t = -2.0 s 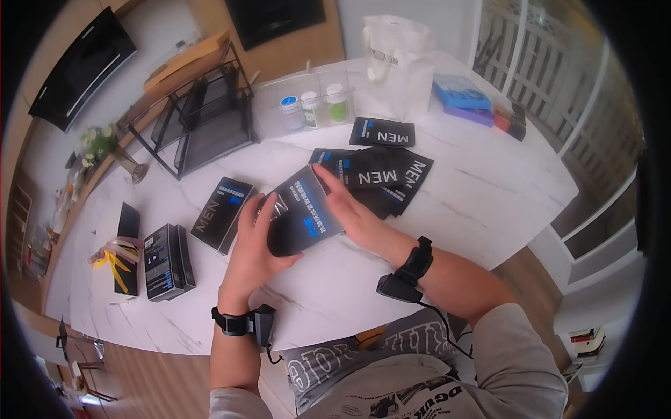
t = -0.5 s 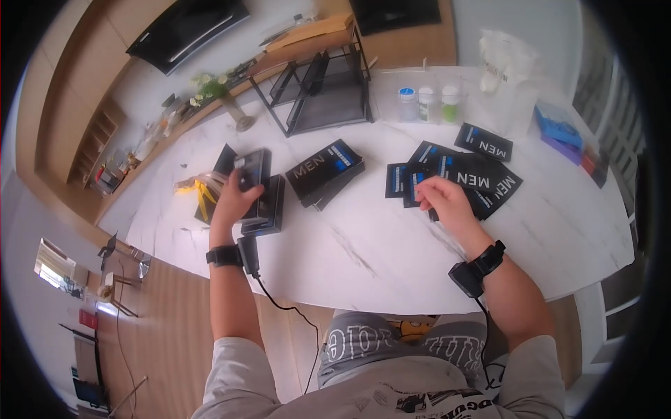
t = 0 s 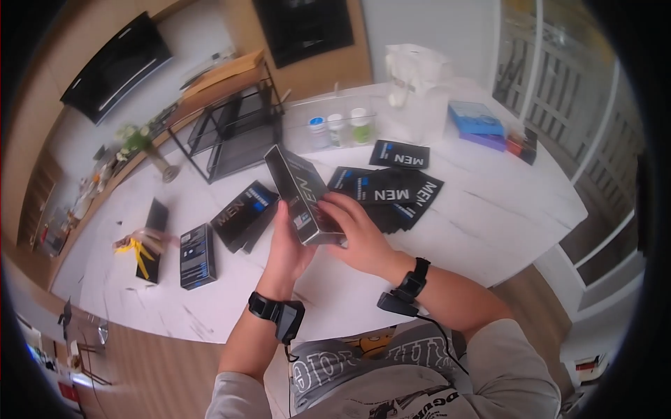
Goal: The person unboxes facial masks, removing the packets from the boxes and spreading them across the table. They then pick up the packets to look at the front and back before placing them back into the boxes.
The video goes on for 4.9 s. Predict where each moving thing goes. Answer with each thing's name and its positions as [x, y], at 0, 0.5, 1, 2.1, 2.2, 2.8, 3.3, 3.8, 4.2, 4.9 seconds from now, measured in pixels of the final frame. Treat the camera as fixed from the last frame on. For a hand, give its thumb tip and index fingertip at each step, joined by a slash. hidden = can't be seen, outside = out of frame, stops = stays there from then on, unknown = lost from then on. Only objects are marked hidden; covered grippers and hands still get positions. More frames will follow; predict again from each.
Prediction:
black MEN mask box: [302, 197] [321, 211] [319, 222] [243, 202] [239, 207] [241, 212] [232, 218] stops
bunch of black MEN mask packets: [380, 190] [380, 190] [380, 190] [380, 190] [380, 190] [380, 190] [383, 193] [333, 211] [315, 208] [317, 206]
left hand: [281, 201]/[312, 192] [327, 252]/[310, 190] [325, 256]/[310, 200] [250, 237]/[240, 180] [244, 235]/[237, 186] [244, 237]/[240, 197] [313, 240]/[314, 237] [289, 217]/[315, 225] [303, 232]/[310, 224] [312, 239]/[317, 228]
right hand: [325, 245]/[323, 202] [338, 221]/[337, 188] [338, 219]/[333, 188] [340, 214]/[328, 220] [341, 212]/[333, 218] [359, 192]/[354, 197] [368, 206]/[372, 183] [353, 216]/[334, 207] [351, 204]/[340, 177] [331, 226]/[328, 218]

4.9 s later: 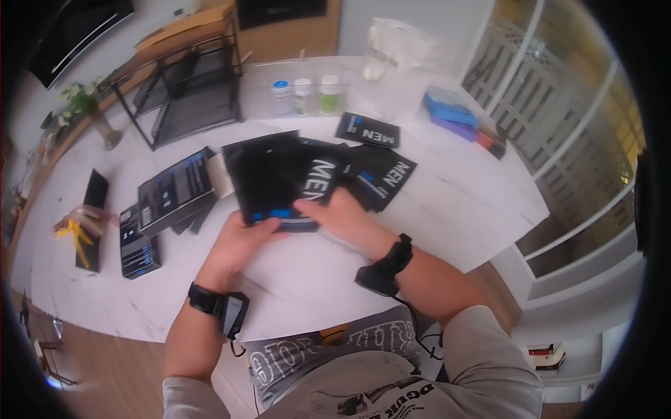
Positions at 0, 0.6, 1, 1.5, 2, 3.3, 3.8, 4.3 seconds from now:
bunch of black MEN mask packets: [283, 180] [265, 170] [260, 170] [262, 170] [267, 171] [280, 169] stops
left hand: [275, 220]/[280, 206] [262, 207]/[268, 197] [257, 206]/[266, 194] [236, 190]/[256, 185] [258, 206]/[257, 195] [262, 214]/[264, 200] [261, 211]/[265, 195] [258, 206]/[262, 193]
right hand: [300, 205]/[295, 195] [349, 167]/[348, 162] [391, 133]/[390, 123] [348, 185]/[340, 190] [312, 186]/[306, 171] [319, 182]/[318, 176] [316, 185]/[316, 177] [313, 190]/[306, 183]

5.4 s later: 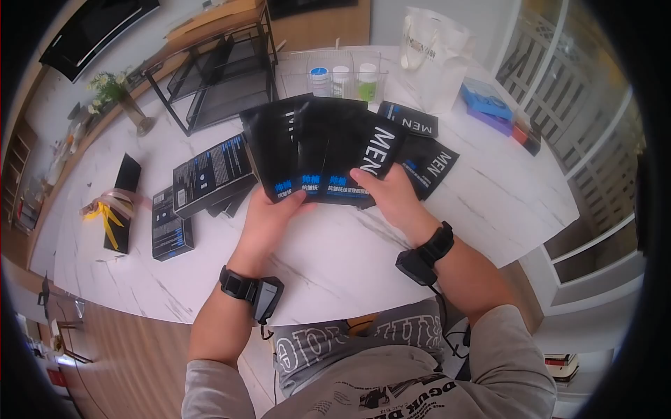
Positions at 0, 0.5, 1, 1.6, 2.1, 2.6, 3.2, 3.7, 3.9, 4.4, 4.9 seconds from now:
bunch of black MEN mask packets: [321, 150] [321, 150] [321, 152] [322, 153] [317, 156] [350, 149] [332, 166] [316, 162] stops
left hand: [301, 193]/[303, 180] [299, 194]/[302, 180] [301, 196]/[304, 181] [301, 197]/[304, 181] [305, 195]/[310, 176] [333, 222]/[334, 185] [312, 205]/[322, 194] [307, 197]/[315, 187] [304, 193]/[312, 183] [306, 198]/[317, 186] [310, 198]/[320, 188]
right hand: [354, 173]/[351, 168] [354, 173]/[352, 168] [353, 172]/[352, 169] [353, 173]/[351, 166] [344, 177]/[349, 157] [332, 211]/[329, 171] [344, 195]/[333, 172] [348, 178]/[341, 164] [356, 167]/[350, 155] [349, 175]/[342, 162] [349, 174]/[344, 162]

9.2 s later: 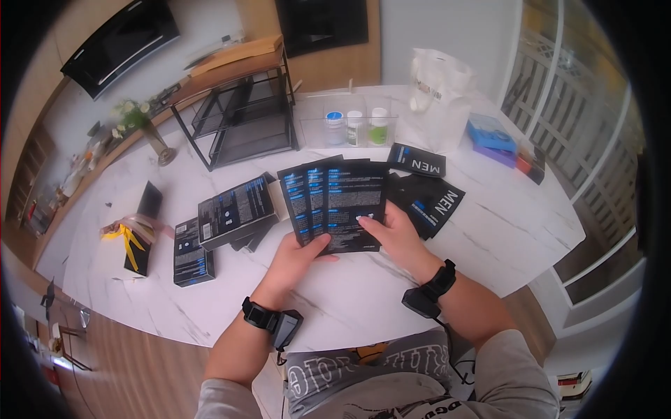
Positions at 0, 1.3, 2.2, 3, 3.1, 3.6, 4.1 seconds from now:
bunch of black MEN mask packets: [334, 204] [350, 208] [340, 199] [350, 211] [346, 213] [349, 226] [343, 222]
left hand: [326, 237]/[334, 227] [329, 243]/[337, 231] [321, 235]/[323, 220] [334, 251]/[336, 231] [327, 240]/[324, 218] [333, 252]/[330, 222] [326, 244]/[329, 220]
right hand: [361, 219]/[359, 203] [368, 223]/[361, 198] [372, 212]/[366, 200] [364, 225]/[361, 206] [361, 228]/[358, 211] [350, 238]/[346, 226] [355, 233]/[353, 232]

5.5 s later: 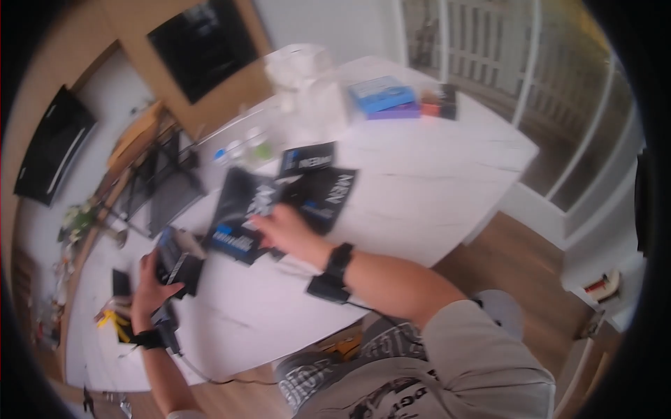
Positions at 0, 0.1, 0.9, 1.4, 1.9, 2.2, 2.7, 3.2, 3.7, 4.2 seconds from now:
black MEN mask box: [176, 262] [176, 258] [217, 251] [208, 256] [199, 260] [201, 259] [213, 264] [208, 262] [171, 262] [161, 269]
bunch of black MEN mask packets: [244, 214] [240, 207] [245, 215] [226, 236] [216, 244] [220, 241] hidden hidden hidden hidden
left hand: [181, 288]/[158, 246] [185, 290]/[160, 246] [226, 285]/[196, 243] [217, 290]/[187, 249] [207, 298]/[180, 252] [213, 297]/[183, 250] [217, 299]/[194, 253] [215, 299]/[188, 253] [173, 290]/[158, 256] [208, 267]/[206, 254]
right hand: [253, 217]/[260, 225] [252, 211]/[254, 219] [248, 225]/[250, 225] [243, 240]/[239, 232] [238, 264]/[226, 241] [238, 261]/[229, 242] [241, 253]/[239, 245] [239, 256]/[235, 248] [246, 252]/[241, 250] [260, 235]/[259, 207]

